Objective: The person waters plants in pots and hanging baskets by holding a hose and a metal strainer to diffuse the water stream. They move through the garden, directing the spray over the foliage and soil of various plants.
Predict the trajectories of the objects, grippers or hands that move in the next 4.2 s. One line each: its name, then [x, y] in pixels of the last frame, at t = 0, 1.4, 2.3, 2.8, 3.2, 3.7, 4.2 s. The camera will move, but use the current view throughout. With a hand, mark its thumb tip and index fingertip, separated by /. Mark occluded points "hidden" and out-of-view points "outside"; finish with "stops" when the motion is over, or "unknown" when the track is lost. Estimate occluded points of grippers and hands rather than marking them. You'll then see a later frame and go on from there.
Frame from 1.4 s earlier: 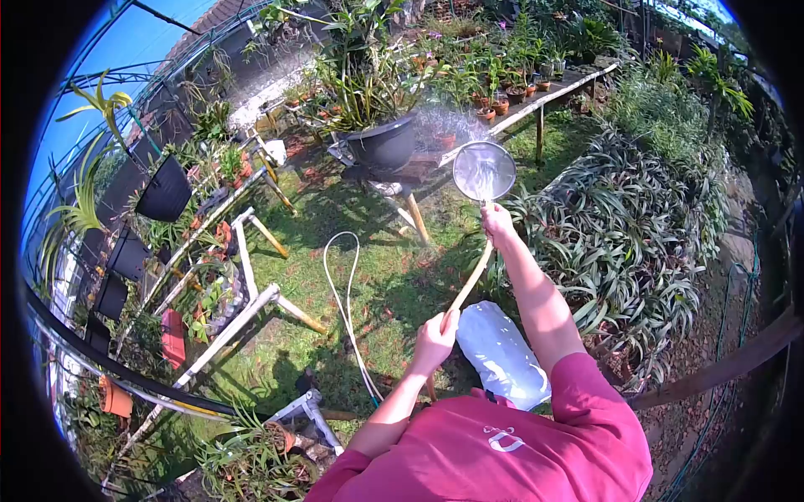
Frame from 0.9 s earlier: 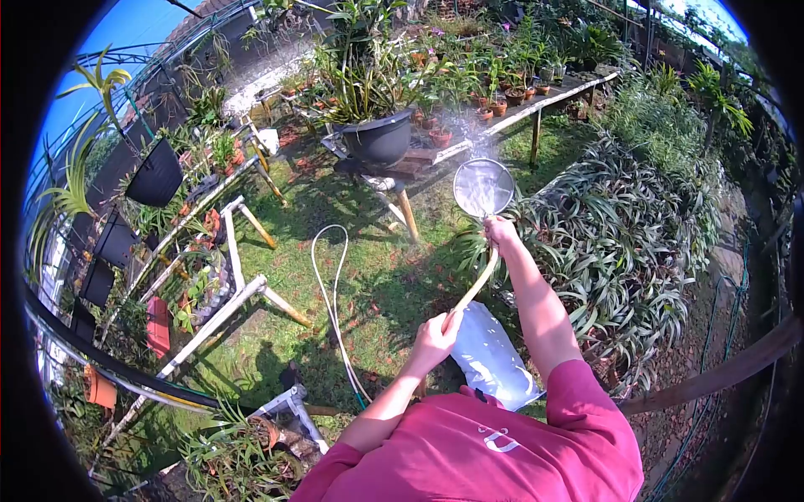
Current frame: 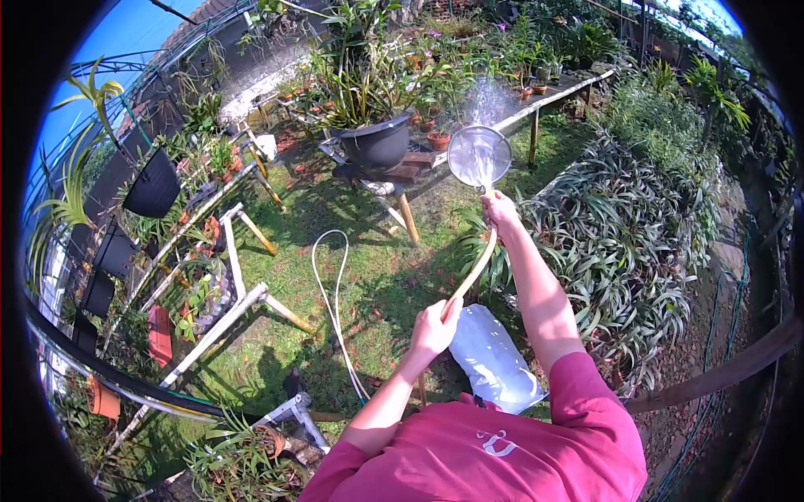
round metal mesh strainer: [479, 157] [439, 146] [453, 172] [461, 167] [472, 153] [494, 137] [510, 138]
yellowish garden hose: [475, 272] [440, 267] [452, 275] [460, 275] [463, 265] [477, 256] [489, 257]
left hand: [459, 301]/[450, 316] [431, 298]/[428, 317] [440, 302]/[436, 320] [452, 302]/[446, 318] [453, 292]/[448, 308] [464, 286]/[458, 303] [473, 289]/[467, 303]
right hand: [482, 197]/[483, 196] [441, 188]/[440, 187] [456, 205]/[454, 204] [461, 204]/[462, 204] [470, 193]/[470, 191] [489, 180]/[489, 179] [503, 180]/[504, 178]

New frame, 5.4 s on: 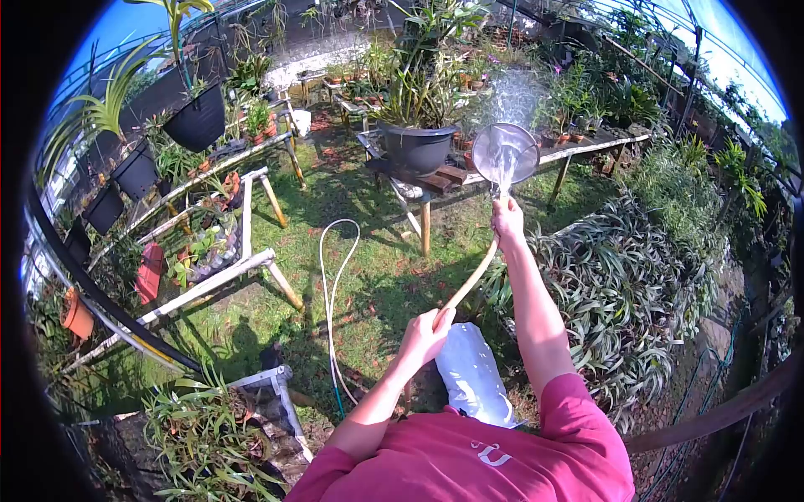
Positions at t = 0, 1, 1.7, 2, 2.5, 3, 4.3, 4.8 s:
round metal mesh strainer: [505, 154] [390, 182] [365, 249] [400, 242] [401, 207] [360, 192] [311, 157] [313, 163]
yellowish garden hose: [475, 276] [373, 341] [342, 367] [354, 357] [359, 310] [325, 268] [271, 212] [271, 219]
left hand: [451, 312]/[443, 325] [340, 394]/[342, 404] [313, 413]/[317, 422] [319, 400]/[321, 408] [327, 341]/[324, 351] [294, 288]/[293, 296] [247, 222]/[250, 228] [246, 228]/[250, 236]
right hand: [494, 201]/[495, 200] [389, 235]/[392, 230] [363, 286]/[366, 283] [388, 282]/[390, 280] [391, 243]/[390, 241] [352, 222]/[354, 222] [299, 181]/[303, 180] [301, 187]/[305, 187]

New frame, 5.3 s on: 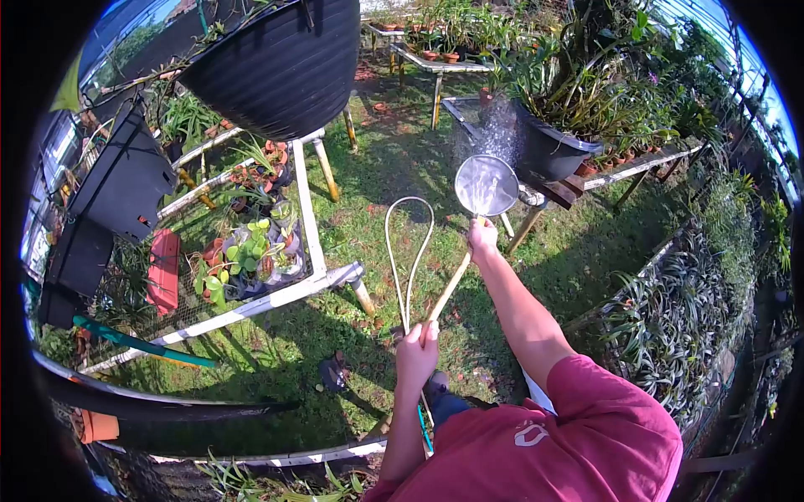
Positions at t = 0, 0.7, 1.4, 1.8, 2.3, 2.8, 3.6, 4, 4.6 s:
round metal mesh strainer: [486, 186] [639, 268] [763, 249] [782, 334] [790, 313] hidden hidden hidden hidden
yellowish garden hose: [451, 286] [612, 365] [694, 403] [696, 461] [717, 444] [740, 398] [764, 361] [763, 357] [768, 374]
left hand: [433, 329]/[430, 331] [610, 404]/[600, 407] [682, 449]/[672, 448] [679, 501]/[673, 498] [700, 501]/[692, 498] [726, 461]/[717, 459] unknown
right hand: [471, 219]/[473, 218] [622, 297]/[622, 296] [731, 299]/[731, 290] [747, 371]/[748, 366] [764, 344]/[763, 337] [782, 283]/[780, 279] [791, 239]/[789, 243] [793, 234]/[792, 232] unknown

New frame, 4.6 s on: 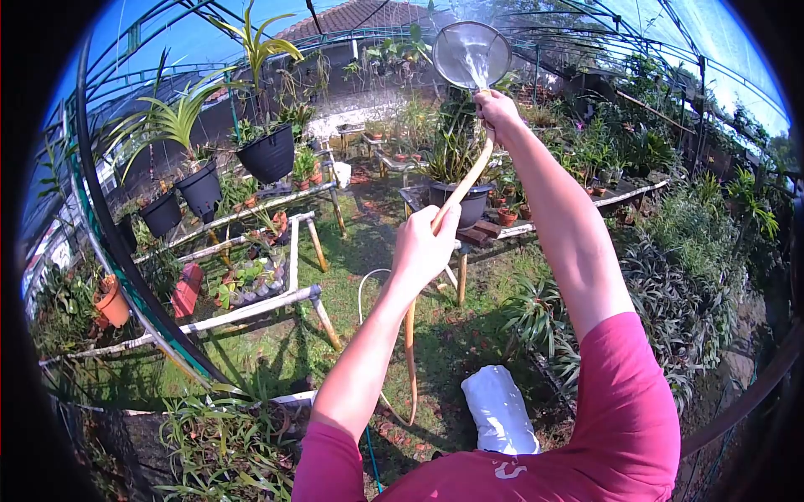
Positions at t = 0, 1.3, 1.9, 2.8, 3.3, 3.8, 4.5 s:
round metal mesh strainer: [471, 56] [490, 100] [465, 90] [435, 126] [421, 143] [426, 97] [418, 50]
yellowish garden hose: [467, 181] [478, 202] [462, 202] [394, 207] [412, 209] [423, 171] [407, 140]
left hand: [459, 208]/[449, 230] [463, 229]/[453, 248] [446, 237]/[436, 257] [373, 238]/[367, 252] [402, 228]/[395, 242] [415, 188]/[411, 202] [396, 160]/[391, 174]
right hand: [475, 96]/[474, 97] [487, 132]/[487, 132] [467, 127]/[468, 125] [415, 125]/[414, 128] [419, 149]/[420, 150] [425, 117]/[426, 119] [415, 82]/[419, 79]

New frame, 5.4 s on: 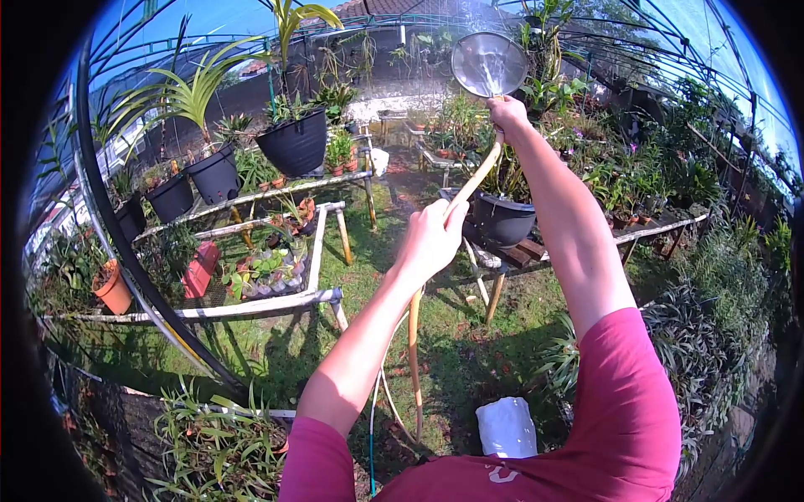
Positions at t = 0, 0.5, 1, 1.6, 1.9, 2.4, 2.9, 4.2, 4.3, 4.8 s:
round metal mesh strainer: [489, 65] [510, 98] [472, 112] [539, 116] [554, 121] [552, 175] [545, 183] [431, 94] [438, 91] [429, 75]
yellowish garden hose: [477, 177] [495, 205] [458, 218] [497, 236] [520, 239] [524, 288] [525, 285] [410, 180] [412, 175] [413, 146]
left hand: [462, 208]/[449, 225] [479, 231]/[465, 248] [434, 251]/[424, 267] [471, 265]/[461, 278] [492, 273]/[483, 283] [502, 318]/[495, 327] [510, 317]/[500, 329] [392, 202]/[395, 210] [392, 195]/[394, 205] [389, 161]/[391, 168]
right hand: [486, 102]/[488, 101] [508, 134]/[511, 131] [471, 146]/[471, 146] [528, 156]/[530, 155] [546, 161]/[547, 162] [544, 214]/[544, 213] [538, 218]/[537, 218] [428, 127]/[431, 125] [431, 122]/[434, 121] [429, 100]/[432, 99]

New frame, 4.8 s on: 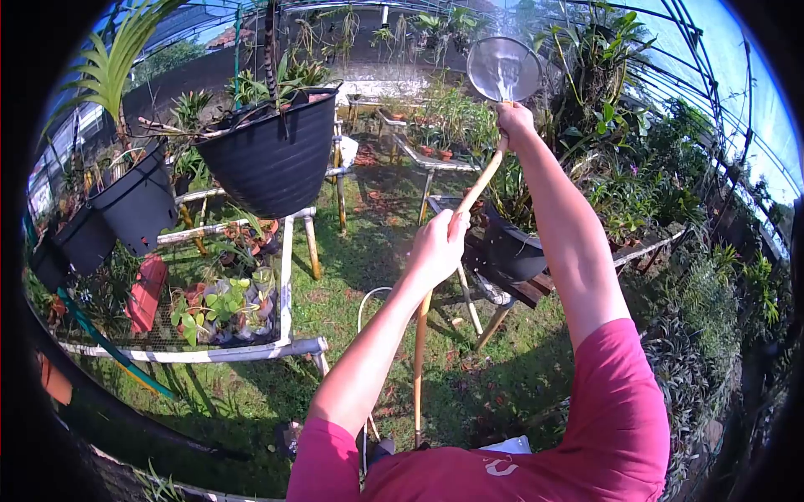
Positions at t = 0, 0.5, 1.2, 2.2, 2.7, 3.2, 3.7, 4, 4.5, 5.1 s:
round metal mesh strainer: [504, 70] [463, 80] [424, 84] [420, 74] [426, 77] [426, 80] [426, 82] [428, 81] [452, 83] [453, 85]
yellowish garden hose: [481, 182] [440, 171] [406, 170] [399, 170] [404, 169] [404, 171] [404, 174] [404, 173] [416, 175] [421, 182]
left hand: [464, 217]/[459, 227] [417, 196]/[419, 208] [387, 196]/[388, 207] [381, 196]/[379, 189] [385, 196]/[384, 187] [385, 196]/[383, 186] [383, 199]/[383, 189] [383, 200]/[383, 188] [393, 203]/[393, 195] [398, 205]/[398, 196]
right hand: [498, 108]/[499, 106] [456, 110]/[458, 111] [418, 113]/[421, 111] [413, 107]/[416, 105] [418, 109]/[420, 108] [419, 112]/[422, 111] [420, 114]/[424, 113] [420, 114]/[422, 114] [438, 117]/[442, 115] [441, 120]/[444, 118]

